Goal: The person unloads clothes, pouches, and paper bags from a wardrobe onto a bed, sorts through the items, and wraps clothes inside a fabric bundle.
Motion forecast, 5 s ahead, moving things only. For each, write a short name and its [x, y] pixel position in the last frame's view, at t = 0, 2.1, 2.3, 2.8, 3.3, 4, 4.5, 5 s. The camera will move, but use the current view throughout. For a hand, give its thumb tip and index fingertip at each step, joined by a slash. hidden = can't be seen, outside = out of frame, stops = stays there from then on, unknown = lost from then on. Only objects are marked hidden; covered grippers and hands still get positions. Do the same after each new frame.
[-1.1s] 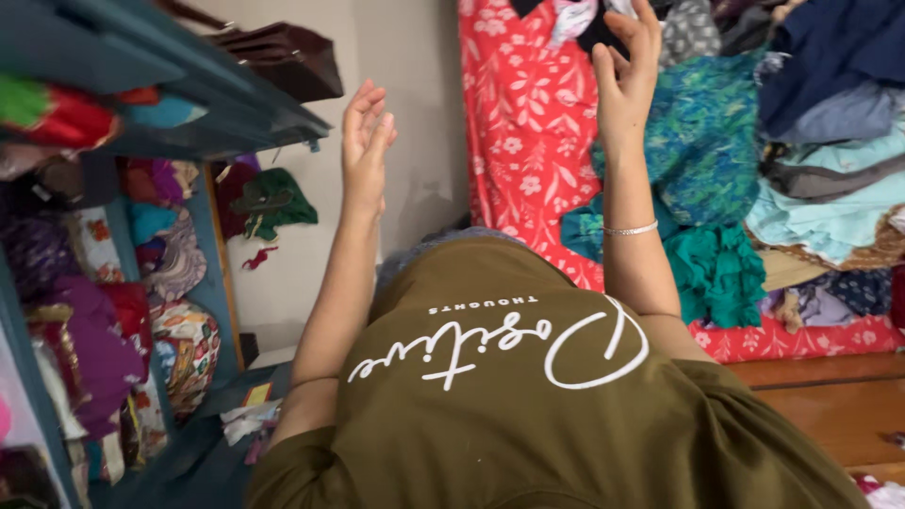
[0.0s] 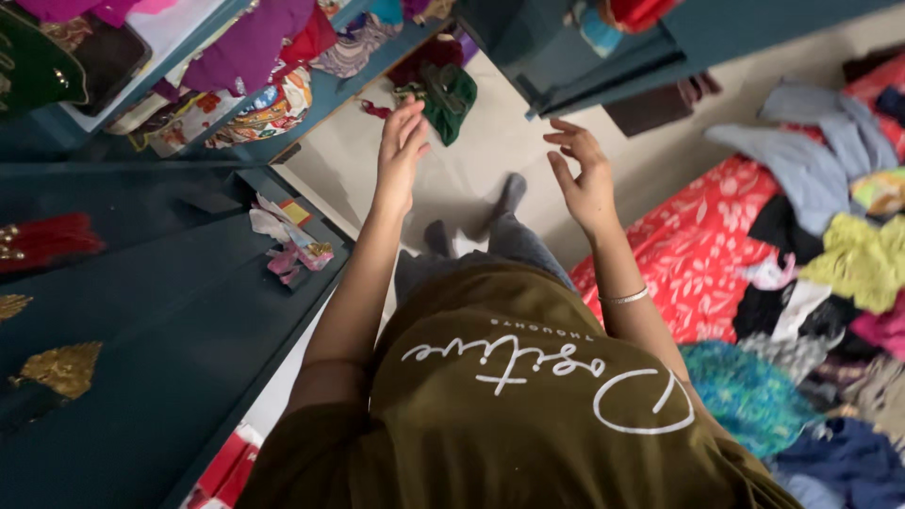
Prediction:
bunch of green and maroon clothes: [441, 88] [438, 121] [428, 117] [460, 97] [607, 95] [754, 390] outside hidden
left hand: [422, 126]/[417, 105] [423, 115]/[410, 111] [430, 112]/[419, 110] [457, 99]/[453, 93] [633, 104]/[639, 91] [788, 373]/[772, 366] outside/[894, 492] [782, 479]/[761, 469]

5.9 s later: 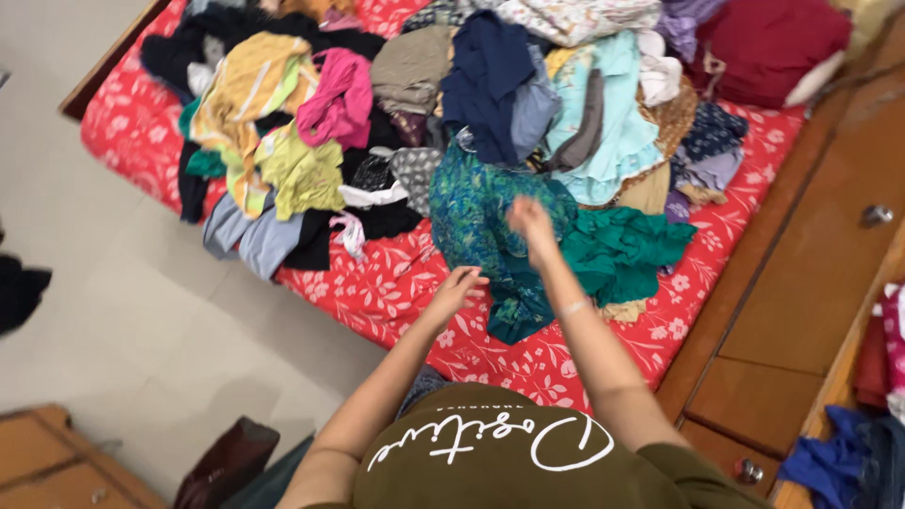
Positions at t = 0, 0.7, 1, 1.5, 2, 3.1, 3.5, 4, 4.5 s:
left hand: [473, 272]/[479, 270] [343, 361]/[347, 350] outside/[270, 496] outside outside outside outside outside outside
right hand: [514, 204]/[513, 197] [359, 347]/[353, 348] [271, 466]/[269, 468] outside outside outside outside outside outside

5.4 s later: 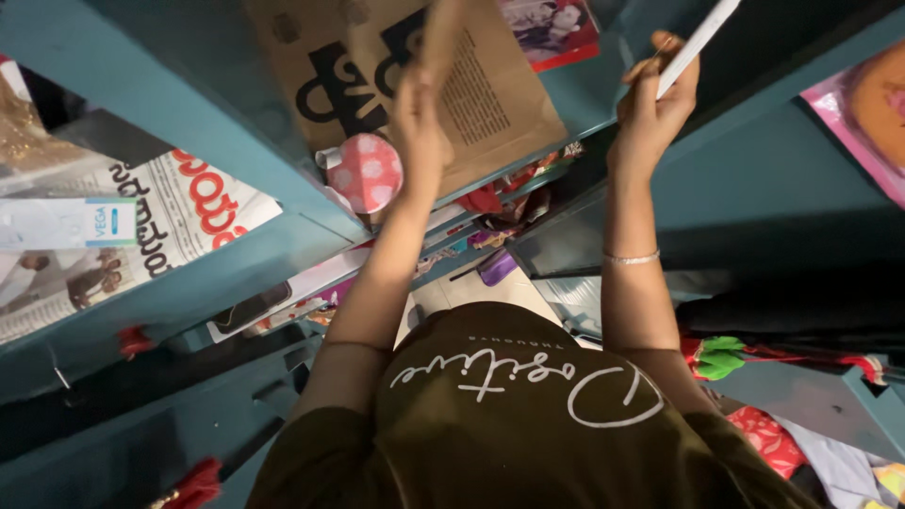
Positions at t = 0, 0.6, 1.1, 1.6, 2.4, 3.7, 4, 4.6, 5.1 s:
white marker with blue cap: [687, 55] [670, 99] [628, 123] [551, 62] [454, 61] [440, 89] [570, 124] [641, 401] outside
round pink polka-dot pouch: [365, 173] [365, 173] [365, 173] [365, 173] [405, 112] [424, 156] [454, 135] [622, 382] outside
small white paper slip: hidden hidden hidden hidden hidden [385, 124] [518, 160] [674, 424] outside
brown V2 paper bag: [424, 35] [469, 27] [482, 38] [501, 51] [520, 61] [509, 56] [509, 56] [509, 56] hidden
left hand: [428, 81]/[430, 68] [512, 128]/[525, 102] [518, 129]/[531, 114] [530, 148]/[540, 129] [502, 179]/[501, 148] [440, 165]/[437, 143] [450, 160]/[456, 141] [690, 434]/[726, 422] outside
right hand: [648, 68]/[658, 45] [639, 107]/[655, 102] [616, 123]/[623, 113] [537, 72]/[548, 84] [424, 110]/[435, 97] [421, 124]/[414, 113] [547, 137]/[537, 140] [705, 437]/[709, 428] outside

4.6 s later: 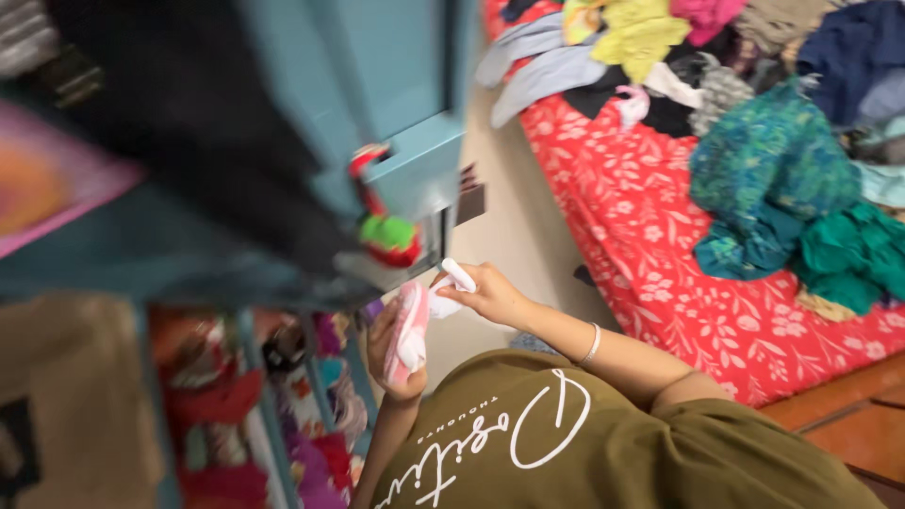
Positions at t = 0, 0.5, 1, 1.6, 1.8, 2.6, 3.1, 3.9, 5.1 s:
white marker with blue cap: [460, 276] [620, 224] outside [752, 58] [750, 74] [753, 87] [743, 76] [888, 216] hidden
round pink polka-dot pouch: [406, 334] [580, 199] [632, 110] [659, 73] [659, 103] [673, 123] stops
small white paper slip: [444, 298] [619, 255] [754, 21] hidden hidden hidden hidden outside hidden
left hand: [413, 338]/[399, 309] [635, 181]/[625, 166] [689, 61]/[678, 56] outside/[708, 1] [711, 32]/[700, 37] [684, 72]/[669, 81] [671, 72]/[659, 81] [757, 122]/[747, 130] [868, 341]/[853, 350]
right hand: [442, 293]/[437, 283] [625, 232]/[629, 234] [796, 6]/[785, 4] [746, 52]/[743, 59] [746, 72]/[740, 75] [751, 83]/[745, 84] [741, 69]/[737, 72] [874, 213]/[902, 221] outside

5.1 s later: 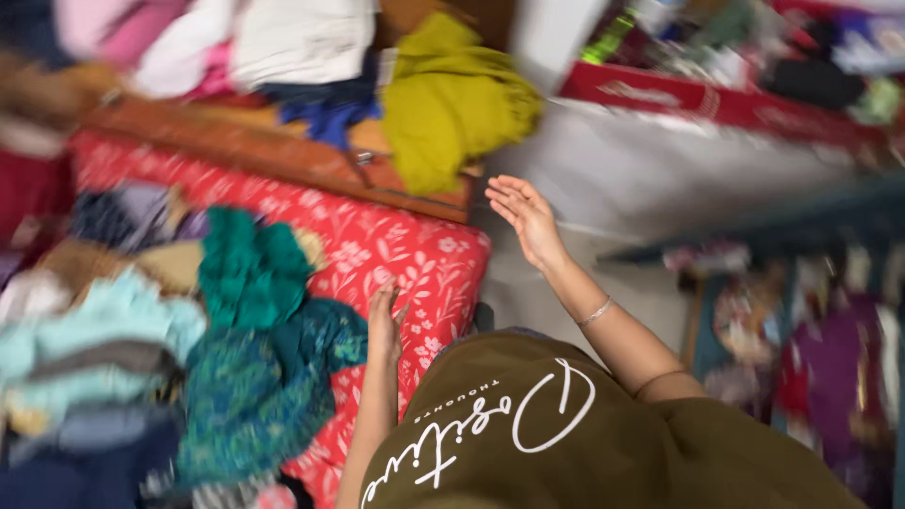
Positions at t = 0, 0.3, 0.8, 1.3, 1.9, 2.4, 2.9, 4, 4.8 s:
left hand: [388, 291]/[395, 282] [457, 283]/[463, 277] [594, 289]/[599, 289] [785, 335]/[780, 337] [897, 358]/[883, 364] outside/[904, 383] outside outside outside
right hand: [512, 195]/[502, 179] [621, 255]/[616, 245] [778, 350]/[772, 336] [899, 437]/[892, 424] outside outside outside outside outside

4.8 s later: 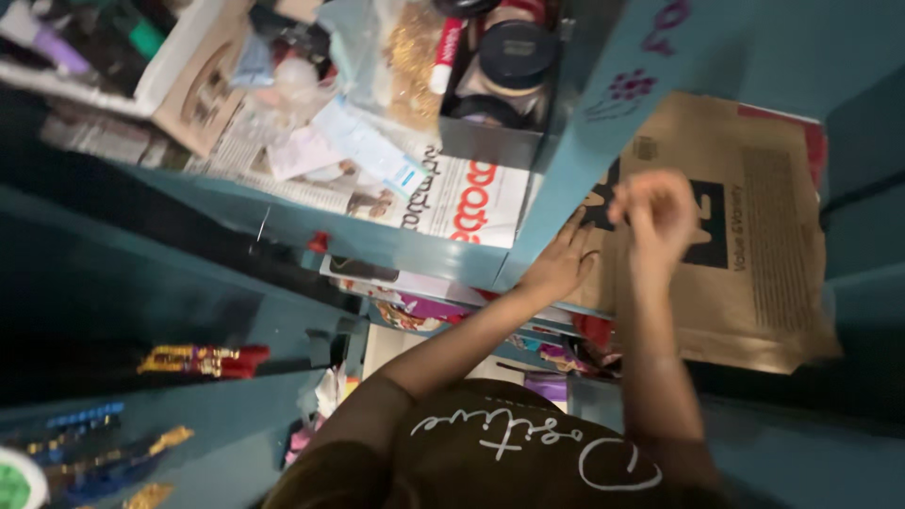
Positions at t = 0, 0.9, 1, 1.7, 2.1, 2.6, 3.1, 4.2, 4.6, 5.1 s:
brown V2 paper bag: [728, 233] [733, 236] [724, 231] [773, 247] [816, 318] [834, 339] [812, 345] [825, 300] [771, 261] [787, 249]
brown V2 paper bag: [601, 226] [601, 226] [601, 226] [601, 226] [635, 232] [570, 207] [615, 187] [643, 231] [621, 209] [625, 203]
left hand: [594, 254]/[587, 221] [602, 266]/[598, 237] [602, 265]/[598, 236] [612, 298]/[612, 268] [626, 311]/[637, 294] [618, 214]/[631, 200] [589, 183]/[610, 148] [629, 301]/[655, 287] [647, 317]/[665, 283] [655, 316]/[663, 283]
right hand: [628, 193]/[633, 193] [635, 323]/[643, 286] [674, 315]/[676, 288] [757, 296]/[754, 270] [864, 353]/[885, 330] [886, 370]/outside [851, 375]/[893, 374] [833, 334]/[852, 309] [720, 290]/[734, 261] [747, 310]/[770, 285]

